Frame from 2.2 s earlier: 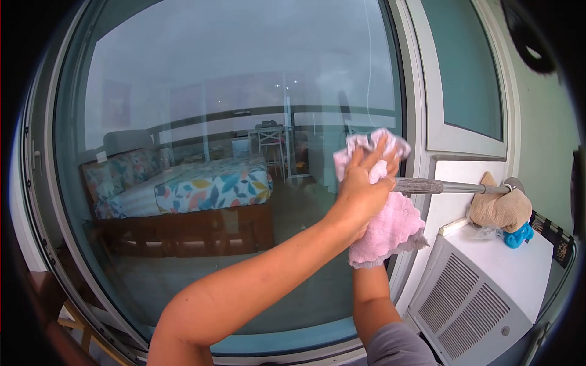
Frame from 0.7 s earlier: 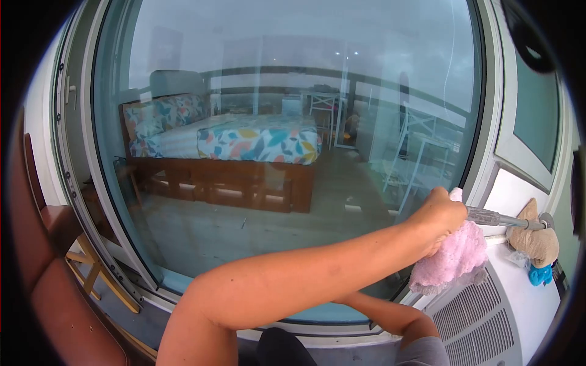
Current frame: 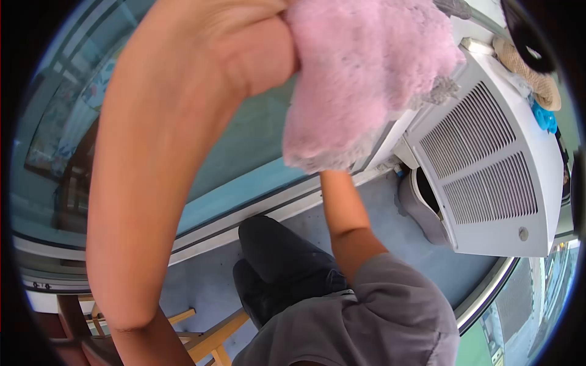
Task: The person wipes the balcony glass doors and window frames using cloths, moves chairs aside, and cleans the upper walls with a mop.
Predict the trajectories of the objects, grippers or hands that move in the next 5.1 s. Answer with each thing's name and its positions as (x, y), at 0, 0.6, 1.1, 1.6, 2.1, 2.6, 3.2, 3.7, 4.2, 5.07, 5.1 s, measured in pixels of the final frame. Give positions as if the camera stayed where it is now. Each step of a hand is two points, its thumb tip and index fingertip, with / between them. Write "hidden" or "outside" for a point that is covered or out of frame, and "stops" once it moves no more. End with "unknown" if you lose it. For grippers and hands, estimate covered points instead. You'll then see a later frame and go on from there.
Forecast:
fuzzy pink cloth with frayed edge: (366, 78) (227, 205) (214, 278) (216, 297) (224, 303) (228, 297) (211, 297) (200, 292) (196, 288) (193, 284) (175, 286)
smooth pale pink cloth: hidden (341, 121) (318, 166) (258, 107) (273, 185) (221, 194) (200, 224) (118, 248) (122, 243) (169, 292) (167, 294)
left hand: outside (178, 113)/(217, 106) (190, 251)/(195, 241) (192, 278)/(195, 271) (205, 286)/(208, 278) (211, 280)/(215, 273) (194, 283)/(197, 275) (190, 284)/(193, 279) (190, 284)/(192, 279) (168, 289)/(167, 274) (166, 289)/(164, 275)
right hand: (344, 119)/(365, 110) (336, 118)/(358, 110) (315, 164)/(330, 155) (248, 120)/(249, 89) (276, 196)/(262, 195) (230, 200)/(216, 199) (206, 229)/(196, 229) (125, 248)/(117, 249) (128, 249)/(122, 247) (170, 288)/(156, 289) (165, 288)/(149, 289)

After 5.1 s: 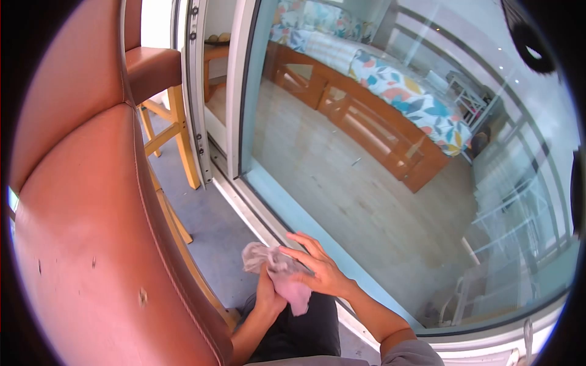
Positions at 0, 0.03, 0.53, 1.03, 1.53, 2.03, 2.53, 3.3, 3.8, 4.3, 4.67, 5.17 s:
fuzzy pink cloth with frayed edge: (293, 289) (295, 281) (519, 35) (317, 229) (404, 4) (297, 200) outside (259, 180) (339, 238) hidden (358, 274) (509, 194)
smooth pale pink cloth: (261, 257) (259, 258) (266, 211) (267, 234) (277, 233) (277, 235) (273, 234) (276, 248) (308, 262) (293, 257) (297, 268) (298, 269)
left hand: (266, 258)/(283, 252) (268, 257)/(284, 251) (280, 240)/(288, 225) (278, 245)/(285, 242) (290, 249)/(290, 240) (293, 250)/(289, 239) (291, 248)/(285, 236) (301, 259)/(291, 260) (314, 271)/(306, 265) (299, 263)/(292, 260) (303, 268)/(296, 263) (304, 265)/(297, 262)

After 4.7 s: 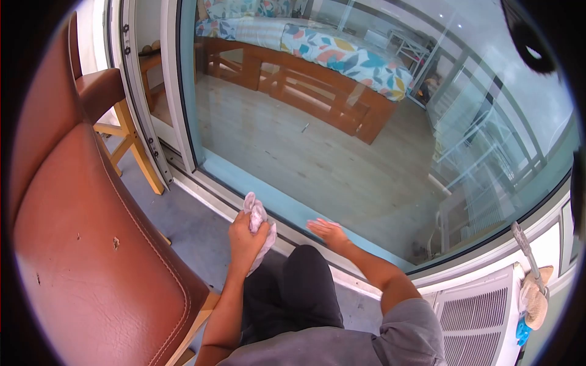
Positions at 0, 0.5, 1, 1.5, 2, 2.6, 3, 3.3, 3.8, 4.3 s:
fuzzy pink cloth with frayed edge: (328, 225) (438, 101) (453, 183) (367, 234) (506, 192) (401, 262) (474, 221) (351, 251) (364, 240) (504, 203)
smooth pale pink cloth: (259, 224) (261, 225) (270, 235) (280, 238) (289, 245) (275, 248) (291, 249) (294, 254) (291, 249) (303, 249)
left hand: (264, 223)/(258, 221) (265, 220)/(259, 219) (269, 223)/(264, 219) (281, 228)/(277, 223) (291, 236)/(288, 230) (275, 237)/(271, 229) (289, 238)/(285, 233) (291, 242)/(288, 235) (289, 244)/(285, 236) (305, 241)/(301, 233)
right hand: (325, 229)/(307, 219) (415, 119)/(422, 87) (446, 192)/(440, 171) (369, 237)/(357, 224) (492, 198)/(509, 187) (409, 258)/(410, 264) (462, 227)/(480, 228) (362, 254)/(362, 256) (365, 237)/(377, 249) (502, 199)/(517, 206)

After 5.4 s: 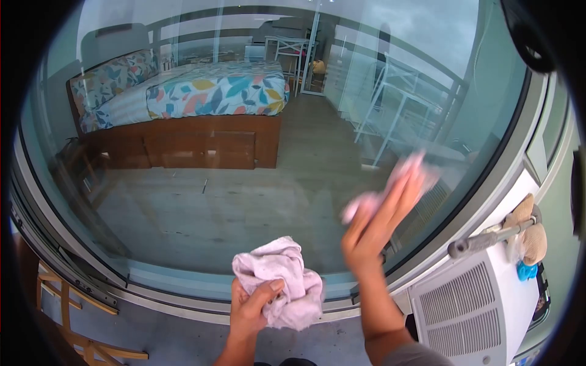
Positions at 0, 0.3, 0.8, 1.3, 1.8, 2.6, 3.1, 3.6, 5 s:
fuzzy pink cloth with frayed edge: (392, 192) (354, 231) (373, 214) (392, 197) hidden hidden hidden hidden hidden
smooth pale pink cloth: (279, 282) (230, 258) hidden hidden hidden hidden hidden hidden hidden
left hand: (275, 285)/(273, 273) (204, 253)/(193, 214) unknown
right hand: (360, 208)/(399, 180) (325, 238)/(351, 217) unknown

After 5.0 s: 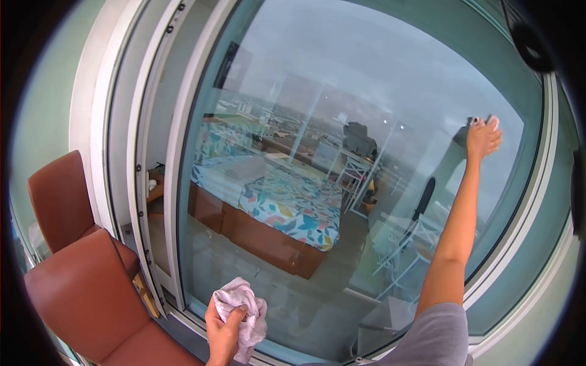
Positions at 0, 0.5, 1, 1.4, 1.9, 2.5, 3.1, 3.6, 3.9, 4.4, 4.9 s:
fuzzy pink cloth with frayed edge: (485, 124) (233, 156) (374, 18) (205, 129) (440, 62) (421, 78) (361, 183) (349, 199) (425, 120) (501, 68) (419, 8)
smooth pale pink cloth: (241, 313) (226, 302) (207, 287) (208, 295) (244, 300) (260, 323) (287, 324) (284, 319) (306, 305) (261, 265) (313, 268)
left hand: (242, 307)/(235, 291) (226, 299)/(220, 285) (207, 287)/(204, 274) (205, 295)/(202, 283) (247, 299)/(241, 284) (263, 319)/(258, 304) (291, 320)/(286, 304) (285, 317)/(281, 302) (306, 310)/(303, 296) (265, 280)/(263, 270) (311, 279)/(309, 270)
right hand: (473, 115)/(485, 109) (232, 162)/(223, 149) (357, 10)/(365, 3) (203, 145)/(192, 131) (430, 61)/(435, 46) (412, 85)/(411, 64) (372, 195)/(353, 184) (352, 215)/(337, 198) (428, 140)/(421, 118) (492, 60)/(503, 65) (411, 12)/(417, 2)

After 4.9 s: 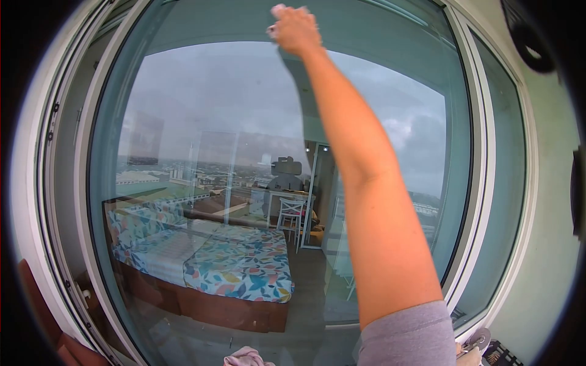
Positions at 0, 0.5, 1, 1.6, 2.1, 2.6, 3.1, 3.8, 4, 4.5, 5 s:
fuzzy pink cloth with frayed edge: (282, 20) (412, 121) (457, 118) (428, 272) (307, 329) (276, 287) outside outside outside outside (246, 286)
smooth pale pink cloth: (247, 358) (299, 359) outside outside outside outside hidden outside outside outside outside
left hand: outside/(245, 359) (301, 363)/(293, 353) outside/(336, 364) outside outside outside unknown
right hand: (272, 29)/(278, 15) (416, 134)/(413, 110) (452, 123)/(454, 106) (420, 273)/(438, 256) (309, 339)/(289, 331) (280, 297)/(259, 283) outside outside outside outside (245, 288)/(233, 272)

